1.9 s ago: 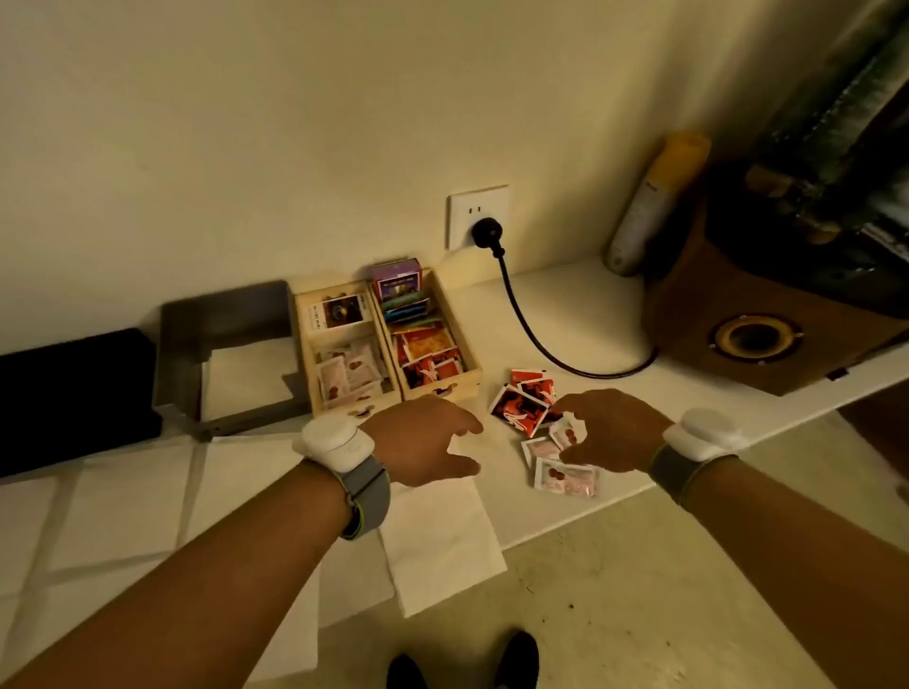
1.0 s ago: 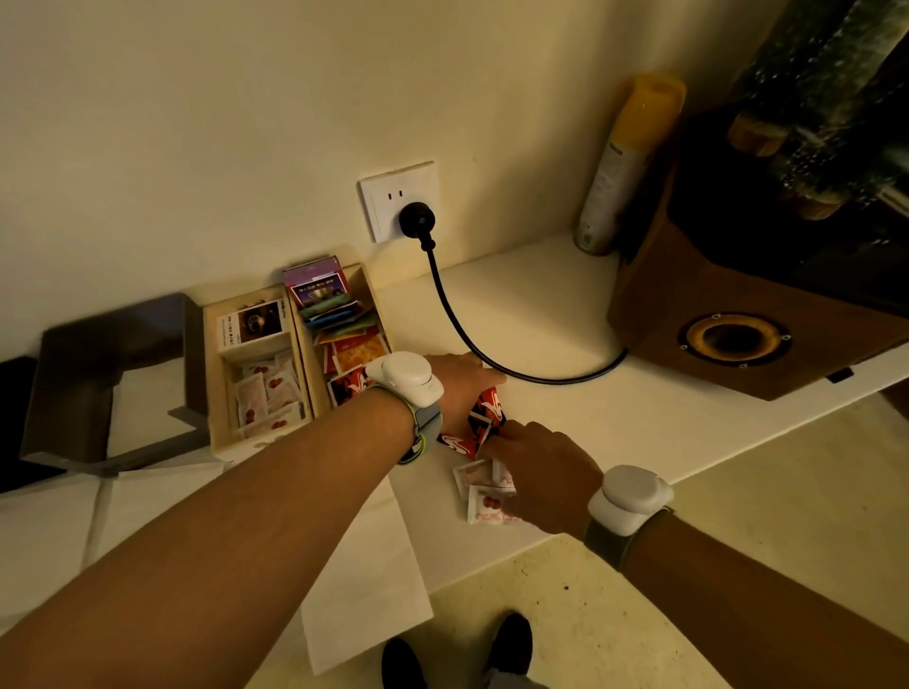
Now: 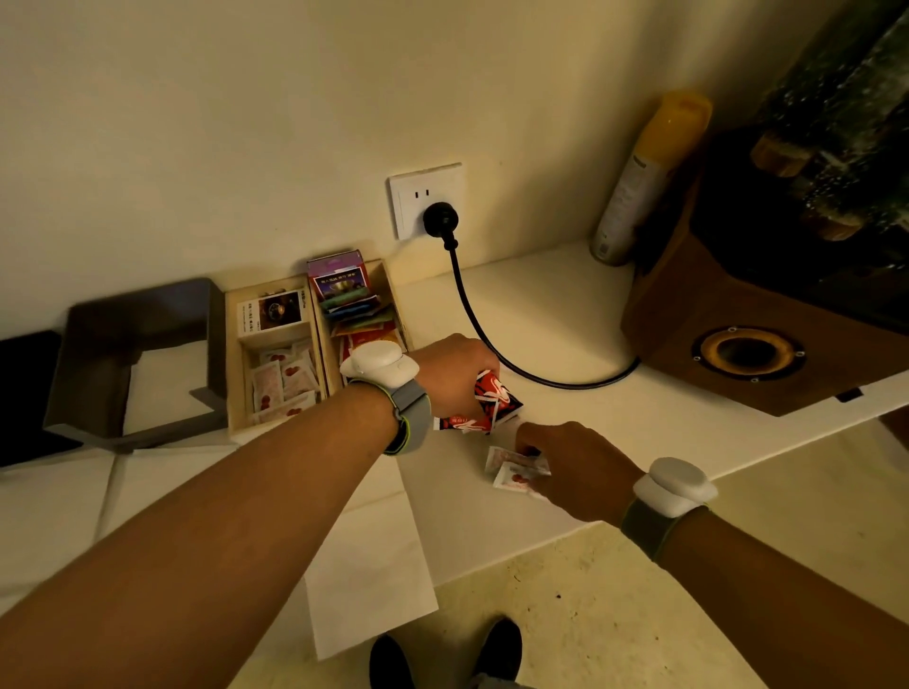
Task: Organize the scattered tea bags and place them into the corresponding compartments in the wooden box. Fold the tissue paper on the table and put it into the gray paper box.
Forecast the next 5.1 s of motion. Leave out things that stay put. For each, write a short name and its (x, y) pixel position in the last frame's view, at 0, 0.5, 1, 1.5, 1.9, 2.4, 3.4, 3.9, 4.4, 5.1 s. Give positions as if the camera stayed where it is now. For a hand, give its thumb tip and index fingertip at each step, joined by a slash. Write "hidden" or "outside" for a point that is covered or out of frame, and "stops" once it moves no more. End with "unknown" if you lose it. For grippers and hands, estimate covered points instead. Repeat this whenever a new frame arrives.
bunch of red tea bags: (487, 402) (436, 361) (351, 341) (354, 367) stops
bunch of white tea bags: (516, 470) (527, 415) (467, 361) (387, 342) (299, 365) (278, 383) stops
white tissue paper: (369, 574) (369, 574) (369, 574) (369, 574) (369, 574) (369, 574) (369, 574) (362, 567) (340, 507) (331, 505)
left hand: (490, 409)/(493, 384) (442, 371)/(443, 337) (360, 343)/(346, 293) (306, 336)/(297, 324) (155, 400)/(147, 388) (149, 463)/(147, 444) (336, 547)/(327, 509) (324, 530)/(322, 521) (303, 472)/(299, 452) (317, 491)/(292, 445)
right hand: (522, 478)/(514, 453) (520, 428)/(521, 401) (458, 368)/(457, 341) (372, 351)/(366, 321) (273, 380)/(265, 347) (259, 383)/(247, 355) (389, 515)/(378, 488) (390, 507)/(386, 503) (375, 456)/(365, 433) (351, 488)/(369, 453)

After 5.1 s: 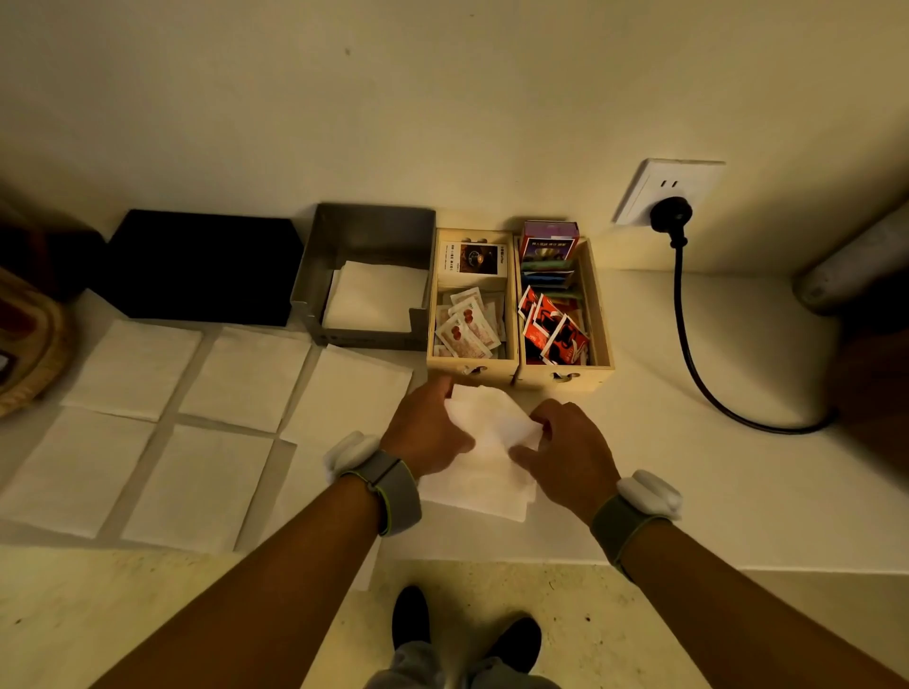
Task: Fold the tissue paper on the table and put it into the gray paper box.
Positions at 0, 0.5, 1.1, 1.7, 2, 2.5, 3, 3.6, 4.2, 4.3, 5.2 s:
white tissue paper: (486, 452) (499, 432) (527, 439) (526, 440) (444, 471) (339, 518) (340, 525) (357, 412) (361, 428) (358, 422) (378, 403)
left hand: (479, 435)/(462, 385) (510, 433)/(518, 378) (520, 447)/(521, 420) (517, 442)/(500, 403) (421, 455)/(415, 438) (311, 499)/(293, 470) (317, 500)/(309, 462) (325, 390)/(316, 360) (343, 412)/(333, 364) (337, 411)/(325, 372) (347, 414)/(332, 384)
right hand: (506, 443)/(527, 417) (511, 434)/(511, 413) (524, 456)/(531, 438) (536, 444)/(544, 416) (462, 478)/(467, 444) (339, 521)/(372, 458) (348, 508)/(361, 500) (370, 403)/(404, 366) (373, 418)/(405, 369) (366, 420)/(403, 367) (383, 410)/(389, 382)

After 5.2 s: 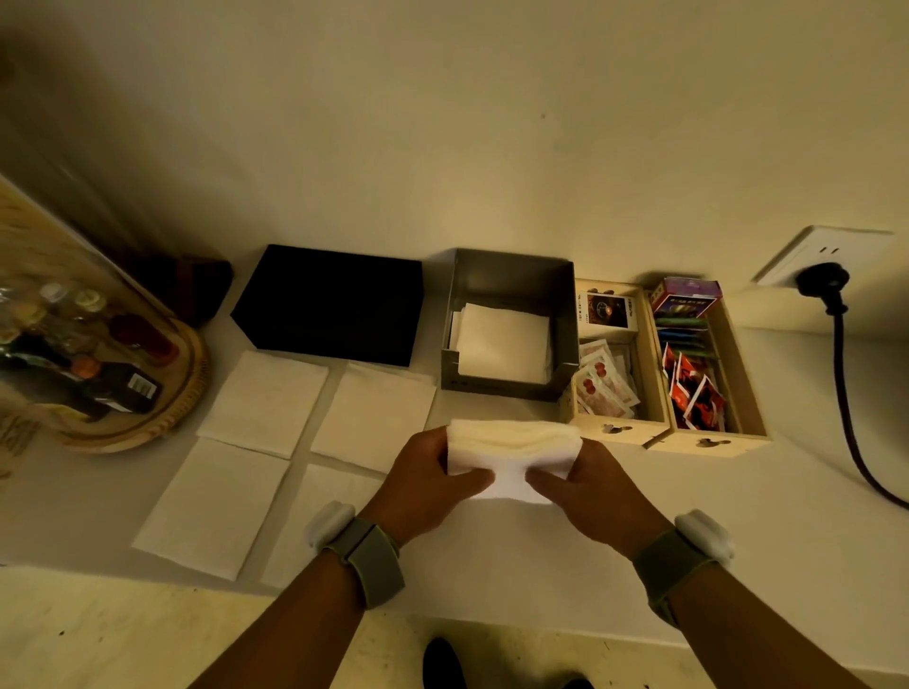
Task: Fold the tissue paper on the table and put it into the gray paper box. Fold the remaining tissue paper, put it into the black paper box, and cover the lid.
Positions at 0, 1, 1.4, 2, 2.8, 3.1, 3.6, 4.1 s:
white tissue paper: (511, 455) (518, 311) (505, 340) stops
white tissue paper: (310, 519) (310, 519) (310, 519) (310, 519) (310, 519) (310, 519) (322, 545) (346, 427)
white tissue paper: (213, 507) (213, 507) (213, 507) (213, 507) (213, 507) (213, 507) (217, 517) (228, 423)
left hand: (497, 469)/(485, 437) (486, 288)/(475, 285) (477, 291)/(463, 289) (417, 440)/(401, 414) (228, 545)/(228, 502) (205, 505)/(175, 464) (203, 507)/(212, 482) (218, 390)/(236, 387)
right hand: (526, 464)/(527, 434) (551, 304)/(562, 286) (551, 312)/(557, 293) (503, 424)/(508, 402) (365, 520)/(370, 472) (341, 497)/(344, 456) (350, 501)/(350, 487) (365, 402)/(368, 375)

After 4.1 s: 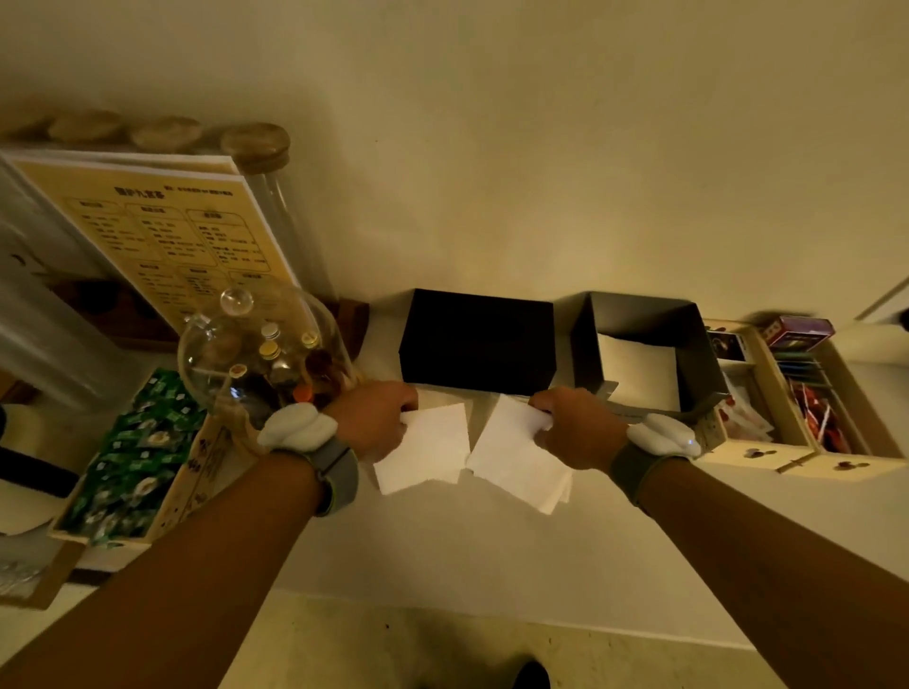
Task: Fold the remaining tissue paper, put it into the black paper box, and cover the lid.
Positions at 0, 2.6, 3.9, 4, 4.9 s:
white tissue paper: (423, 448) (518, 461) (705, 508) stops
left hand: (402, 418)/(412, 417) (509, 475)/(487, 448) (645, 475)/(613, 444) (596, 457)/(571, 431) (431, 376)/(416, 348)
right hand: (532, 430)/(525, 405) (522, 472)/(525, 446) (705, 498)/(726, 485) (669, 487)/(683, 471) (512, 383)/(536, 346)

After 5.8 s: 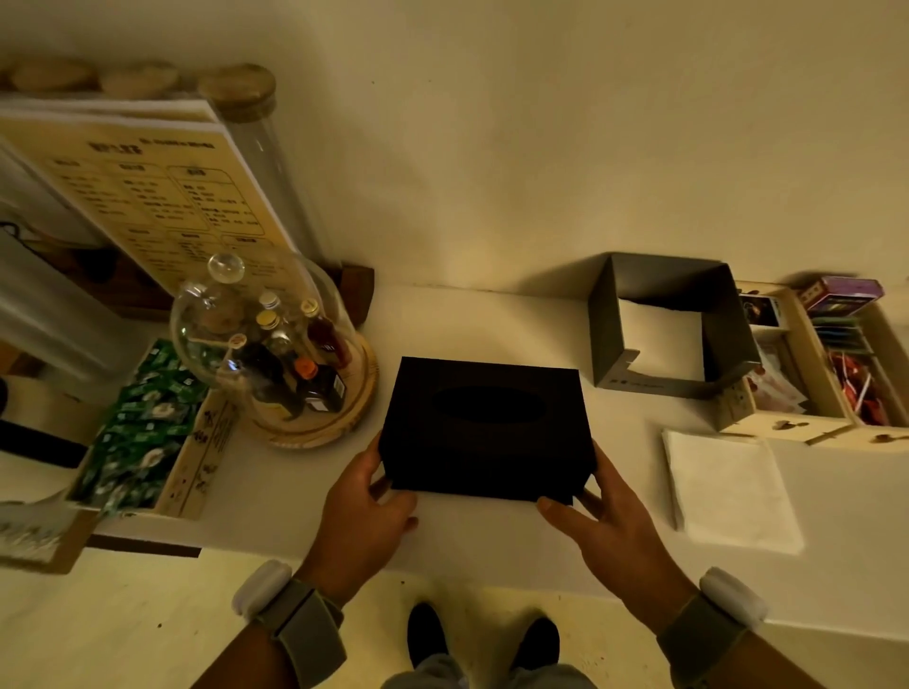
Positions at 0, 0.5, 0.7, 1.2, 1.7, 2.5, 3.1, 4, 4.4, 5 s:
white tissue paper: (730, 490) (730, 490) (730, 490) (730, 490) (730, 490) (759, 501) (678, 478) (470, 392) (474, 390) (477, 357)
black tissue box with lid: (487, 428) (483, 413) (481, 399) (485, 384) (488, 368) stops
left hand: (409, 491)/(395, 425) (401, 432)/(407, 378) (405, 377)/(402, 334) (420, 375)/(417, 316) (568, 464)/(561, 434) (726, 492)/(703, 461) (600, 463)/(600, 436) (450, 395)/(455, 395) (452, 394)/(458, 373) (427, 328)/(399, 294)
right hand: (544, 496)/(577, 424) (557, 452)/(575, 386) (561, 408)/(573, 352) (560, 390)/(584, 336) (720, 468)/(720, 450) (740, 488)/(753, 471) (654, 473)/(658, 425) (514, 406)/(516, 401) (518, 413)/(522, 391) (593, 358)/(601, 341)

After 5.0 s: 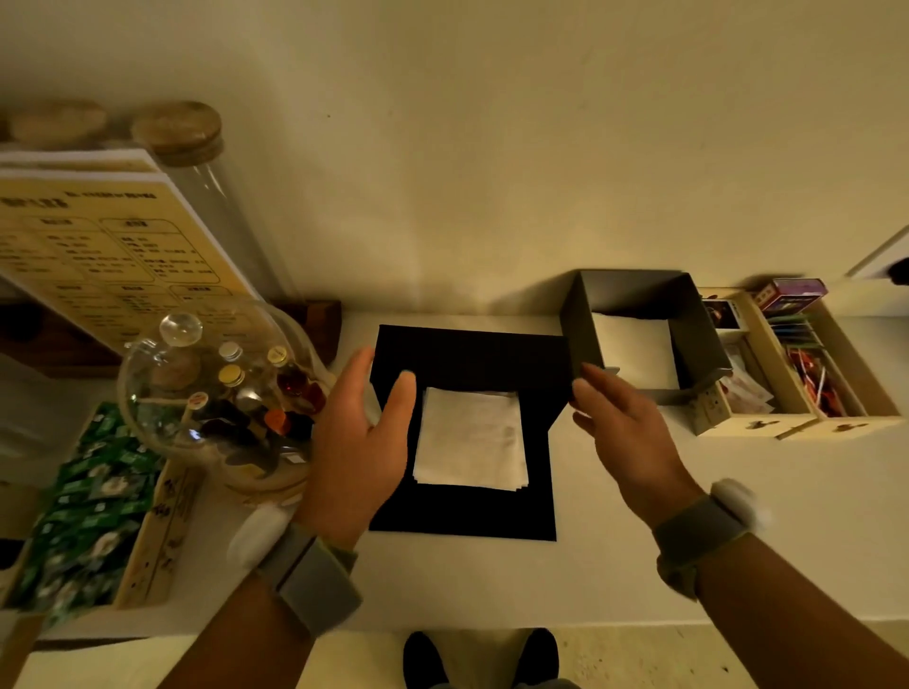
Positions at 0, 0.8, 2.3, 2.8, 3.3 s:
white tissue paper: (470, 439) (470, 439) (473, 384) (469, 323) (470, 322)
black tissue box with lid: (472, 384) (481, 444) (475, 400) (473, 338) (476, 334)
left hand: (411, 372)/(376, 335) (394, 425)/(406, 407) (395, 434)/(392, 401) (403, 358)/(402, 329) (405, 349)/(396, 328)
right hand: (579, 382)/(582, 362) (564, 456)/(569, 401) (560, 433)/(562, 396) (547, 362)/(555, 337) (546, 354)/(557, 335)

